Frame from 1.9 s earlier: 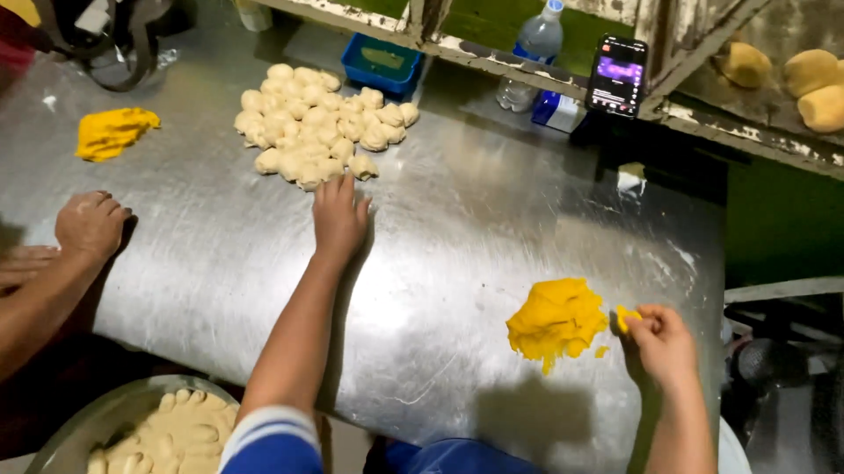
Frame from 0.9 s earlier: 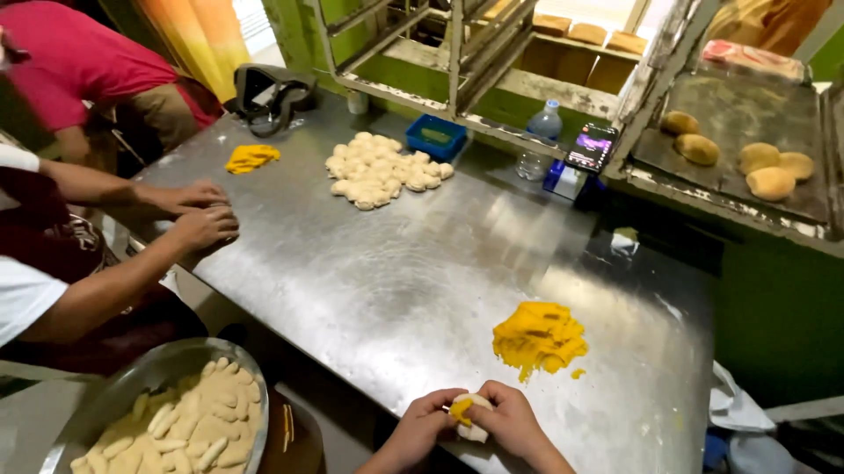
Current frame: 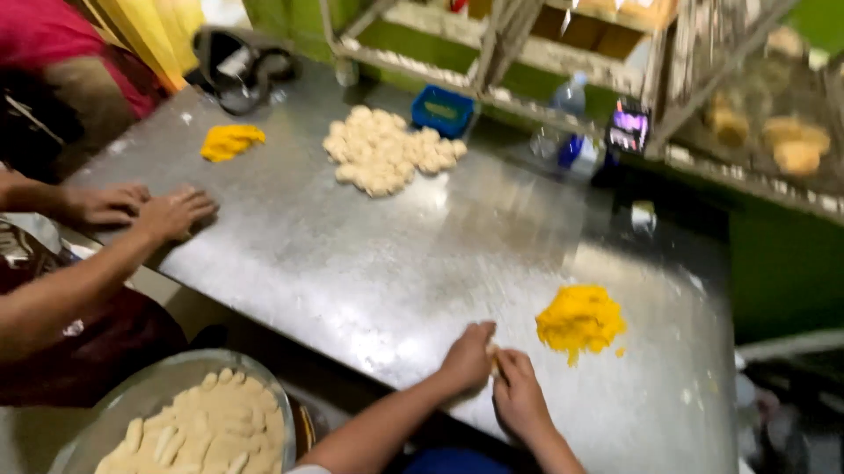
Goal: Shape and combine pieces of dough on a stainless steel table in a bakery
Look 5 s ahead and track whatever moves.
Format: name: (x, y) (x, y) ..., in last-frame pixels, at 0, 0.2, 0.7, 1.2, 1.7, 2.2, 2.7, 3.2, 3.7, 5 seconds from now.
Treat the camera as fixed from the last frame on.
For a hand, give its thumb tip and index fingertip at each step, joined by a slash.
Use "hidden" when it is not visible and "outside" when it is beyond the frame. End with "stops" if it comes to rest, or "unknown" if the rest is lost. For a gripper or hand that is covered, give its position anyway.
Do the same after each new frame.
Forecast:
pale dough piece: (493, 359) (494, 363) (496, 371) (489, 367) (488, 369) (496, 378) (493, 373) (495, 388) (518, 416) hidden
left hand: (494, 347)/(492, 323) (484, 380)/(487, 370) (504, 395)/(492, 358) (493, 420)/(490, 396) (466, 400)/(459, 399) (497, 374)/(483, 369) (497, 375)/(481, 352) (493, 408)/(489, 362) (506, 429)/(521, 407) (456, 172)/(456, 176)
right hand: (499, 377)/(497, 349) (494, 386)/(492, 359) (493, 396)/(498, 358) (495, 418)/(492, 395) (498, 430)/(499, 426) (494, 380)/(511, 377) (491, 386)/(500, 363) (490, 413)/(509, 376) (613, 351)/(623, 339) (660, 367)/(678, 347)

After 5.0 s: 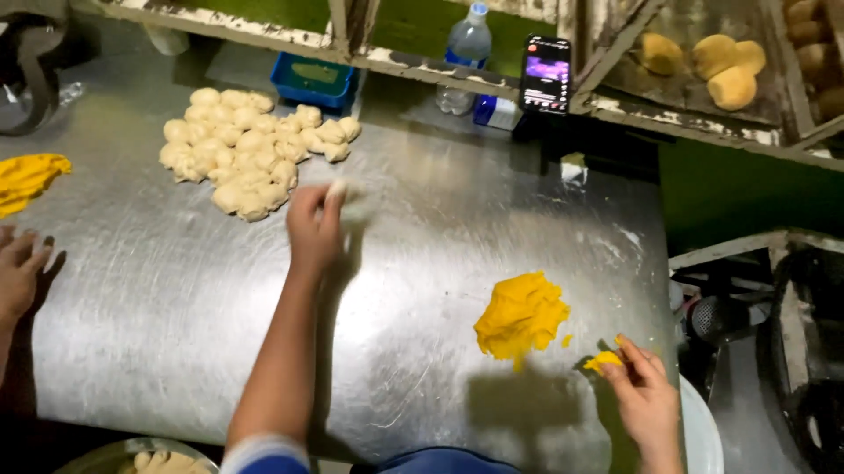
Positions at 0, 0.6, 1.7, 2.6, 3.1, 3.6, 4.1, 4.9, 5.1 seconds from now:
pale dough piece: (336, 191) (488, 414) (443, 400) (449, 411) (441, 413) (450, 419) (474, 462) hidden hidden
pinch of yellow filling: (604, 361) (495, 424) (444, 394) hidden hidden hidden hidden hidden hidden
pinch of yellow filling: hidden hidden hidden hidden hidden hidden hidden (610, 308) (626, 332)
left hand: (337, 193)/(339, 194) (484, 421)/(489, 401) (432, 429)/(420, 383) (452, 444)/(436, 443) (434, 403)/(435, 376) (456, 443)/(433, 400) (470, 465)/(468, 441) (287, 224)/(263, 200) (277, 198)/(283, 197)
right hand: (607, 367)/(623, 339) (498, 427)/(479, 385) (461, 429)/(481, 387) (462, 425)/(458, 395) (439, 403)/(447, 377) (453, 421)/(463, 400) (534, 331)/(545, 323) (616, 308)/(605, 301) (632, 332)/(620, 321)

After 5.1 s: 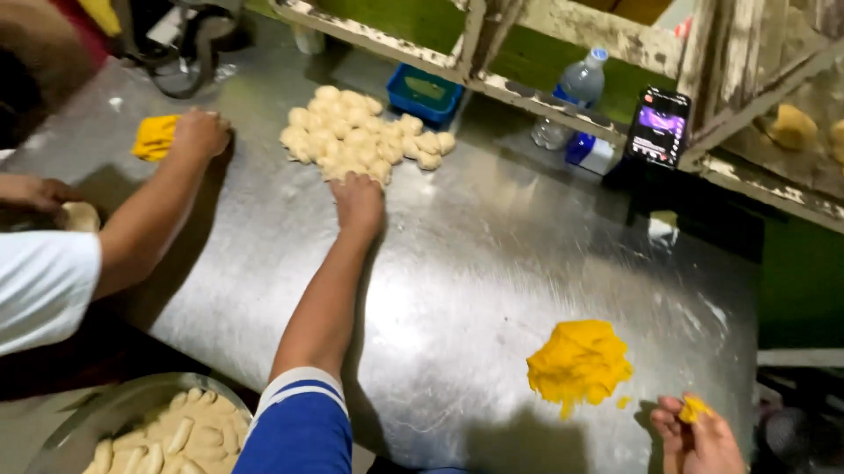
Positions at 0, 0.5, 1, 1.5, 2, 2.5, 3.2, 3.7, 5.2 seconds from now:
pale dough piece: hidden (469, 375) (501, 441) (480, 427) (476, 424) (482, 430) (475, 425) (476, 424) hidden
pinch of yellow filling: (694, 408) (577, 397) (501, 437) (495, 433) (489, 429) (484, 425) (475, 420) hidden hidden
left hand: (373, 191)/(377, 192) (470, 395)/(470, 402) (496, 451)/(491, 436) (475, 426)/(477, 421) (474, 455)/(475, 410) outside/(478, 468) (477, 412)/(470, 401) (470, 430)/(460, 416) (326, 307)/(299, 282)
right hand: (701, 410)/(688, 395) (578, 402)/(570, 378) (505, 430)/(493, 417) (484, 435)/(482, 406) (463, 454)/(481, 406) outside/(483, 464) (484, 414)/(491, 379) (469, 429)/(485, 417) (634, 361)/(628, 350)

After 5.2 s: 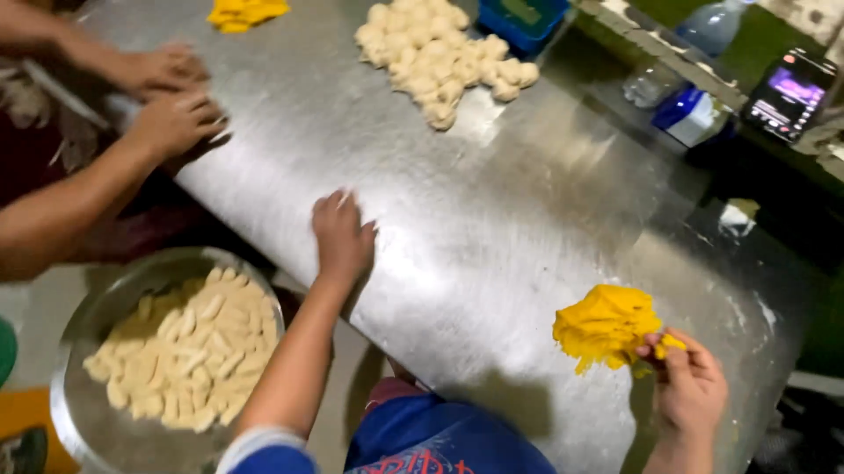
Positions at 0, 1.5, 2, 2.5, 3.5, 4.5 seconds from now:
pale dough piece: hidden (533, 399) (462, 361) (532, 375) (514, 374) (505, 371)
pinch of yellow filling: (669, 345) (532, 394) (463, 355) (533, 366) hidden hidden
left hand: (374, 225)/(354, 194) (530, 397)/(529, 375) (458, 346)/(464, 336) (528, 375)/(532, 356) (504, 392)/(503, 379) (487, 399)/(492, 383)
right hand: (672, 346)/(668, 335) (539, 398)/(530, 376) (636, 329)/(646, 334) (542, 362)/(542, 356) (509, 398)/(514, 379) (490, 410)/(499, 386)

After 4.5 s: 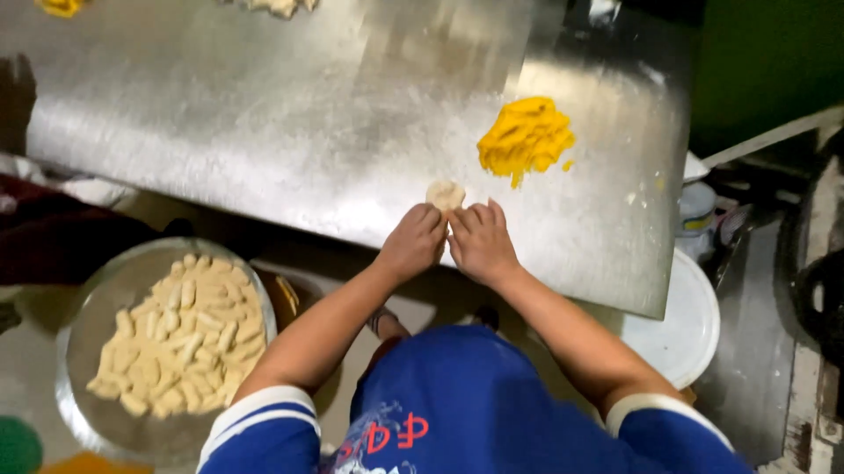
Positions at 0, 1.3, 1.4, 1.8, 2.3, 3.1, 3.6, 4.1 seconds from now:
pinch of yellow filling: hidden hidden hidden hidden hidden hidden (604, 143) (609, 171)
left hand: (446, 235)/(444, 220) (445, 198)/(435, 200) (447, 211)/(437, 202) (444, 208)/(435, 197) (447, 159)/(440, 140) (234, 305)/(183, 291) (300, 2)/outside (432, 81)/(422, 52)
right hand: (447, 238)/(447, 215) (436, 205)/(450, 201) (433, 219)/(456, 209) (435, 211)/(453, 197) (488, 219)/(505, 190) (520, 98)/(528, 88) (607, 140)/(619, 130) (616, 173)/(624, 156)

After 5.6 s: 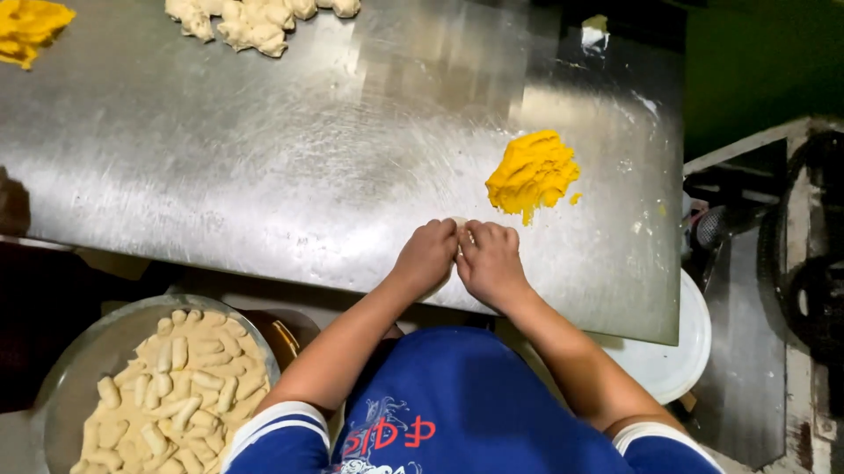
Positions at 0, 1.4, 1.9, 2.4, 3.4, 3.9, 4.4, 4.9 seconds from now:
pale dough piece: (462, 230) (456, 242) (453, 252) (459, 253) hidden hidden hidden hidden
pale dough piece: hidden hidden hidden hidden hidden hidden (405, 120) (505, 277)
pinch of yellow filling: hidden hidden hidden hidden (589, 144) (536, 209) (580, 225) (511, 278)
left hand: (457, 245)/(455, 246) (465, 312)/(457, 282) (455, 247)/(438, 242) (456, 240)/(445, 214) (298, 253)/(263, 236) outside (407, 130)/(404, 114) (494, 256)/(511, 271)
right hand: (459, 256)/(458, 234) (471, 300)/(462, 280) (445, 254)/(465, 245) (475, 275)/(482, 245) (591, 146)/(593, 140) (541, 212)/(535, 207) (584, 227)/(579, 217) (513, 279)/(502, 264)

